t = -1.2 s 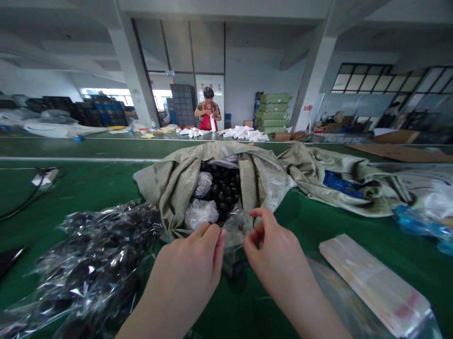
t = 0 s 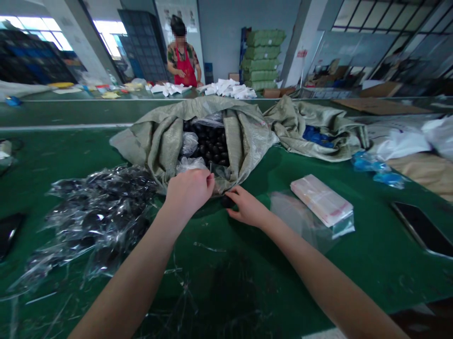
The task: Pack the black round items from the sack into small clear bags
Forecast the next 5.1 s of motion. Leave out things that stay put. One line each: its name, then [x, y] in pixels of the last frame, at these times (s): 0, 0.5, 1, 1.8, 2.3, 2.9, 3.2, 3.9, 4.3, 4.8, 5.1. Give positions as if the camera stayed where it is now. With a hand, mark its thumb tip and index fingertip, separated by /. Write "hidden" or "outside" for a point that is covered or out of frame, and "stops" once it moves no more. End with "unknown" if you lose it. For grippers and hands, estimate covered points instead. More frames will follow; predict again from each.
black round item: [228, 201] [228, 173] [227, 174] [216, 183] [219, 179] [220, 168] [221, 172] [218, 172] [222, 177] [223, 179] [220, 182]
small clear bag: [220, 179] [219, 186] [217, 185] [215, 182] [218, 177] [212, 162] [215, 167] [216, 177] [222, 180] stops
left hand: [214, 176]/[207, 183] [217, 182]/[216, 188] [216, 177]/[215, 186] [213, 171]/[210, 184] [216, 174]/[212, 178] [215, 177]/[212, 176] [218, 177]/[216, 183] [208, 171]/[210, 180] [214, 174]/[216, 184] [215, 176]/[215, 186] [213, 173]/[212, 184]
right hand: [228, 208]/[223, 196] [232, 177]/[229, 168] [227, 180]/[230, 166] [220, 194]/[214, 177] [224, 189]/[213, 175] [227, 178]/[221, 162] [224, 181]/[222, 163] [227, 179]/[230, 167] [228, 180]/[230, 176] [234, 176]/[238, 170] [233, 172]/[236, 163]

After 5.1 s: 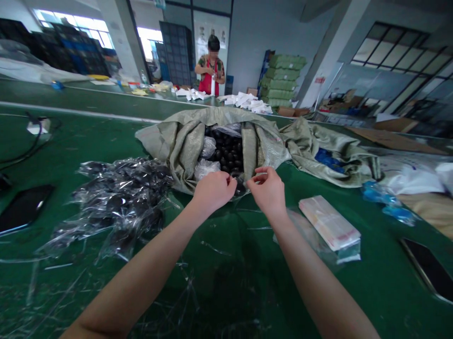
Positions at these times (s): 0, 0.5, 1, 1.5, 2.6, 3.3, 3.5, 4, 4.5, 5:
black round item: [239, 188] [233, 197] [226, 206] [238, 208] [250, 210] [243, 213] [241, 211] [236, 209] [236, 207] [239, 210]
small clear bag: [239, 188] [240, 193] [225, 203] [236, 207] [250, 206] [242, 210] [241, 206] stops
left hand: [233, 179]/[229, 189] [236, 177]/[232, 187] [232, 181]/[227, 194] [231, 198]/[225, 198] [240, 190]/[235, 197] [235, 191]/[237, 199] [235, 191]/[237, 198] [232, 190]/[233, 196] [233, 187]/[232, 194] [235, 191]/[230, 192]
right hand: [251, 181]/[255, 173] [247, 184]/[253, 175] [239, 195]/[243, 185] [247, 197]/[247, 201] [263, 198]/[262, 205] [251, 204]/[250, 203] [252, 201]/[250, 200] [254, 197]/[253, 199] [251, 196]/[250, 201] [257, 198]/[257, 200]

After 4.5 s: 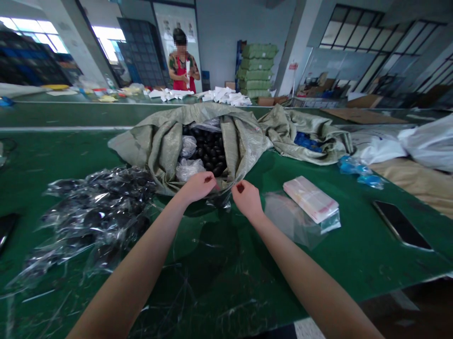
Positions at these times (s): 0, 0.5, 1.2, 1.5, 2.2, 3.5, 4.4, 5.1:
black round item: [221, 200] [224, 202] [226, 204] [226, 205] [230, 207] [228, 205] [225, 211] [223, 209]
small clear bag: [222, 197] [223, 199] [227, 200] [226, 201] [231, 206] [228, 201] [225, 204] [223, 204]
left hand: [216, 181]/[216, 188] [217, 184]/[212, 186] [219, 188]/[213, 189] [217, 185]/[215, 188] [235, 193]/[237, 192] [196, 161]/[191, 167] [216, 208]/[215, 210] [215, 204]/[215, 208]

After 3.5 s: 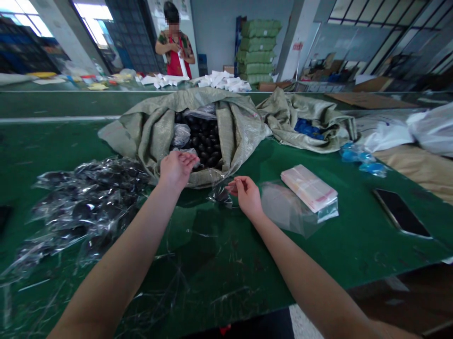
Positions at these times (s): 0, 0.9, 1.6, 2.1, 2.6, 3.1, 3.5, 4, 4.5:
left hand: [186, 149]/[180, 155] [209, 198]/[209, 200] [208, 195]/[209, 198] [207, 195]/[207, 198] [209, 198]/[207, 200] [209, 197]/[206, 198] [207, 192]/[207, 191] [206, 193]/[206, 190] [204, 193]/[204, 193]
right hand: [236, 178]/[234, 181] [232, 181]/[231, 183] [234, 181]/[232, 181] [224, 198]/[224, 193] [229, 196]/[224, 190] [228, 190]/[227, 193] [228, 190]/[227, 192] stops

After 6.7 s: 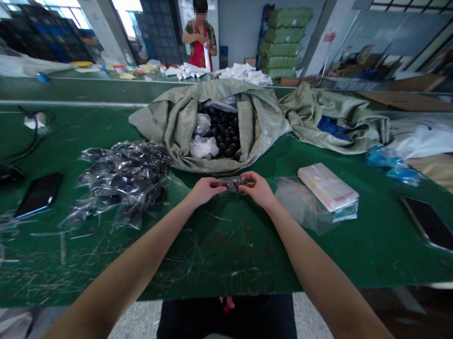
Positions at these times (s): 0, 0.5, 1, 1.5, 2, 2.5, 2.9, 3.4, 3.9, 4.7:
black round item: [231, 186] [231, 182] [190, 165] hidden hidden hidden hidden hidden hidden hidden
small clear bag: [231, 186] [231, 182] [192, 167] hidden hidden hidden hidden hidden hidden hidden
pile of bagged black items: [123, 180] [123, 180] [123, 180] [123, 180] [123, 180] [114, 178] stops
thin clear plastic strips: hidden hidden [175, 244] [175, 244] [175, 244] [175, 244] [175, 244] [175, 244] [138, 268] [147, 263]
left hand: [227, 189]/[223, 188] [227, 183]/[221, 185] [185, 166]/[180, 168] [179, 167]/[180, 169] [203, 150]/[198, 152] [148, 176]/[157, 167] [131, 174]/[143, 162] [143, 222]/[144, 211] unknown
right hand: [239, 188]/[241, 178] [238, 182]/[240, 185] [239, 181]/[236, 181] [241, 178]/[239, 183] [233, 189]/[231, 187] [179, 184]/[179, 172] [138, 233]/[136, 215] [232, 183]/[233, 179] [137, 244]/[141, 223] [176, 219]/[171, 220]

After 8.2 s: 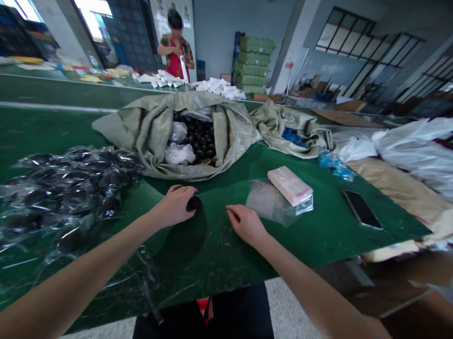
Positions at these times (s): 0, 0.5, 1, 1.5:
small clear bag: hidden [258, 192] [234, 183] [208, 176]
left hand: [196, 208]/[199, 195] [237, 188]/[234, 188] [232, 174]/[229, 178] [203, 164]/[201, 175]
right hand: [229, 212]/[226, 208] [256, 192]/[256, 197] [236, 201]/[234, 196] [235, 190]/[238, 192]

